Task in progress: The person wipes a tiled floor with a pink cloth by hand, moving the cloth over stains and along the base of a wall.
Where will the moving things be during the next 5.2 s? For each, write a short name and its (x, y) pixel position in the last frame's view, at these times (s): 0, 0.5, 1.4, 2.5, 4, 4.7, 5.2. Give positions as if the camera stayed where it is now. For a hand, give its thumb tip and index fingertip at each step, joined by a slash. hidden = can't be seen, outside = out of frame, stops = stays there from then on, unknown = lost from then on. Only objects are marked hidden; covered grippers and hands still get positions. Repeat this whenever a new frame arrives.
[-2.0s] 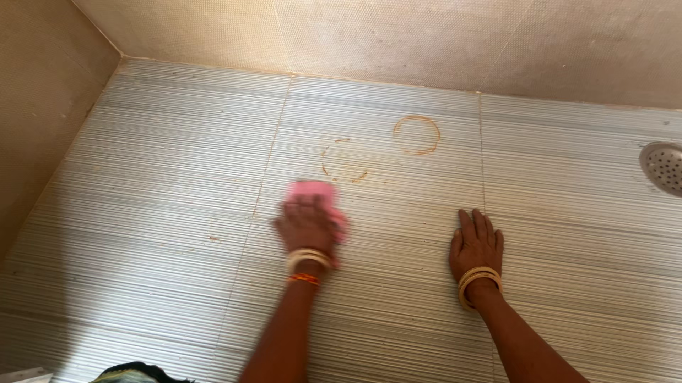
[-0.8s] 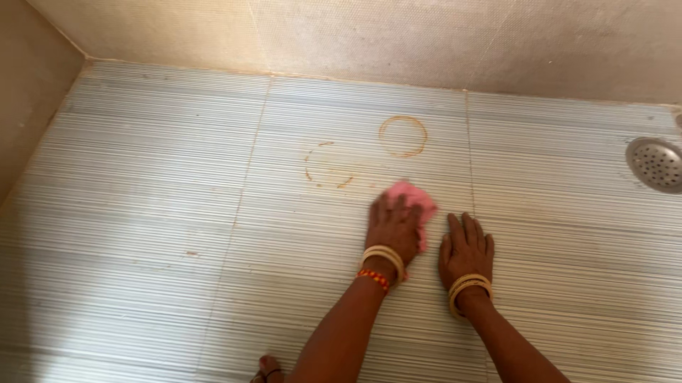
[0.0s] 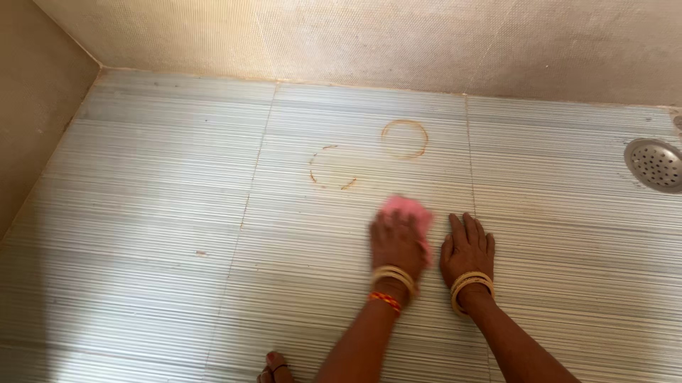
pink cloth: (408, 218) (285, 213) (263, 224) (312, 225) (386, 178) (410, 214) (277, 226)
left hand: (413, 240)/(403, 209) (313, 241)/(290, 207) (286, 245)/(262, 214) (337, 253)/(311, 215) (388, 199)/(389, 173) (418, 234)/(408, 204) (297, 237)/(283, 215)
right hand: (448, 238)/(453, 216) (451, 238)/(454, 217) (449, 239)/(454, 218) (449, 235)/(454, 214) (417, 252)/(442, 221) (430, 259)/(448, 228) (440, 266)/(447, 236)

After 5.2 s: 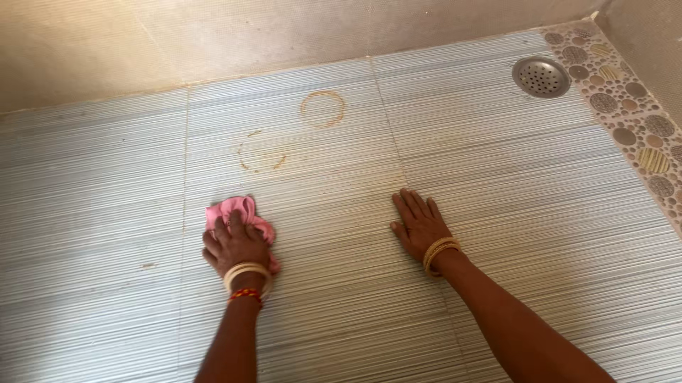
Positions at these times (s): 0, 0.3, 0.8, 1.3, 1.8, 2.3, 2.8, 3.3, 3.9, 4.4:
pink cloth: (239, 220) (363, 214) (334, 194) (449, 172) (407, 177) (524, 158) (487, 177) (388, 223) (523, 209) (459, 187)
left hand: (261, 227)/(243, 209) (367, 228)/(362, 204) (353, 202)/(339, 182) (349, 191)/(334, 171) (347, 192)/(334, 173) (346, 192)/(334, 173) (336, 209)/(326, 187) (324, 215)/(309, 195) stops
right hand: (393, 222)/(395, 195) (403, 226)/(402, 199) (407, 208)/(403, 192) (436, 195)/(434, 167) (396, 198)/(392, 175) (502, 165)/(509, 149) (471, 193)/(467, 182) (382, 243)/(378, 221) (499, 209)/(514, 197) (449, 202)/(449, 182)

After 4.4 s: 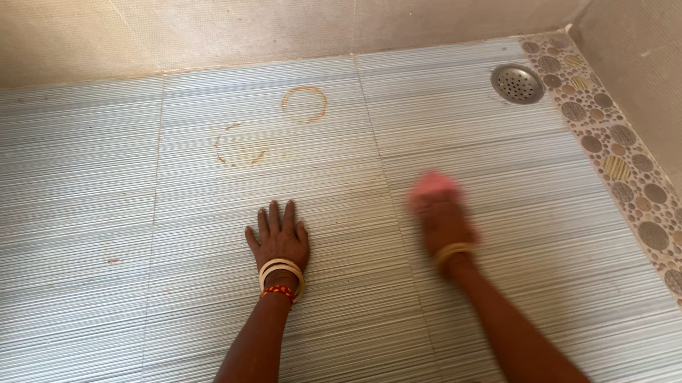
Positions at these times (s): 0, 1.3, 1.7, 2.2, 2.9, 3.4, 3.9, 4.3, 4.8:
pink cloth: (437, 197) (414, 215) (445, 198) (337, 211) (288, 202) (240, 194) (217, 199) (94, 230) (84, 230)
left hand: (299, 223)/(288, 202) (300, 224)/(290, 202) (299, 225)/(289, 203) (297, 230)/(290, 206) (193, 261)/(177, 241) (186, 262)/(172, 240) (186, 248)/(162, 236) (158, 249)/(125, 251) (140, 244)/(102, 253)
right hand: (427, 211)/(427, 192) (403, 238)/(411, 216) (435, 215)/(432, 195) (338, 234)/(336, 213) (275, 229)/(274, 211) (219, 221)/(215, 209) (210, 208)/(206, 200) (95, 238)/(94, 235) (88, 243)/(81, 240)

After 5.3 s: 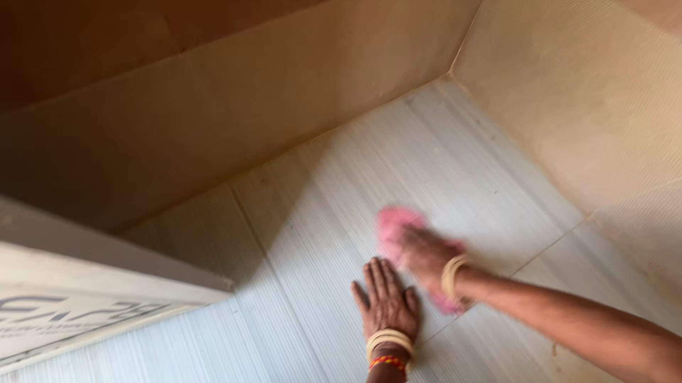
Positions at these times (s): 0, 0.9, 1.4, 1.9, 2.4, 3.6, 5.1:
pink cloth: (407, 239) (435, 212) (433, 210) (444, 180) (481, 131) (372, 112) (453, 248)
left hand: (408, 290)/(380, 263) (407, 231)/(392, 205) (414, 204)/(403, 176) (413, 204)/(401, 178) (415, 183)/(399, 153) (405, 190)/(391, 167) (386, 190)/(378, 166)
right hand: (408, 253)/(394, 235) (423, 214)/(412, 196) (429, 215)/(425, 195) (428, 182)/(423, 165) (455, 127)/(457, 111) (372, 130)/(356, 120) (452, 273)/(434, 243)

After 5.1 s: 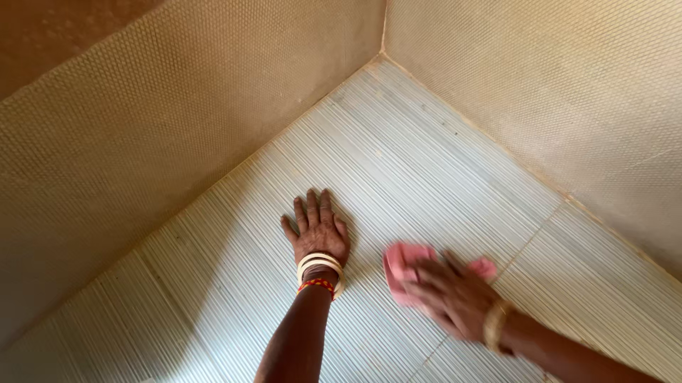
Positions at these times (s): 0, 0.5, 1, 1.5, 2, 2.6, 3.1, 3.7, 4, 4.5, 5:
pink cloth: (421, 273) (506, 175) (515, 182) (594, 234) (442, 168) (417, 243) (354, 225) (362, 203) (374, 231) (353, 237) (290, 191)
left hand: (337, 218)/(324, 192) (341, 219)/(328, 192) (342, 215)/(328, 191) (340, 216)/(327, 190) (342, 216)/(328, 191) (345, 215)/(328, 189) (362, 214)/(343, 184) (367, 202)/(356, 172) (388, 226)/(365, 193) (371, 234)/(331, 203) (300, 178)/(264, 161)
right hand: (426, 302)/(400, 273) (483, 175)/(482, 154) (474, 175)/(484, 150) (573, 227)/(574, 204) (425, 181)/(426, 160) (411, 274)/(399, 240) (370, 193)/(355, 185) (414, 195)/(411, 176) stops

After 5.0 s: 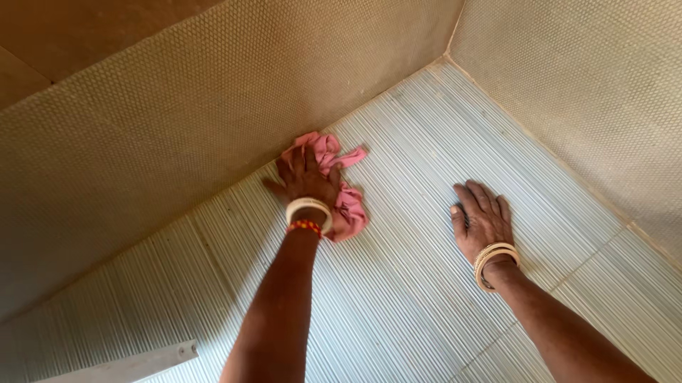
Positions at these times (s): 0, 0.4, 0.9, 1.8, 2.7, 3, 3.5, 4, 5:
pink cloth: (330, 183) (355, 244) (338, 260) (305, 323) (293, 301) (258, 241) (260, 324) (293, 361) (397, 378)
left hand: (342, 172)/(309, 150) (369, 243)/(338, 206) (355, 261)/(322, 226) (322, 305)/(272, 273) (300, 289)/(263, 259) (264, 224)/(220, 208) (265, 308)/(229, 279) (302, 356)/(274, 313) (394, 365)/(376, 314)
right hand: (454, 206)/(458, 186) (454, 206)/(458, 185) (455, 205)/(458, 180) (442, 214)/(467, 190) (443, 215)/(469, 192) stops

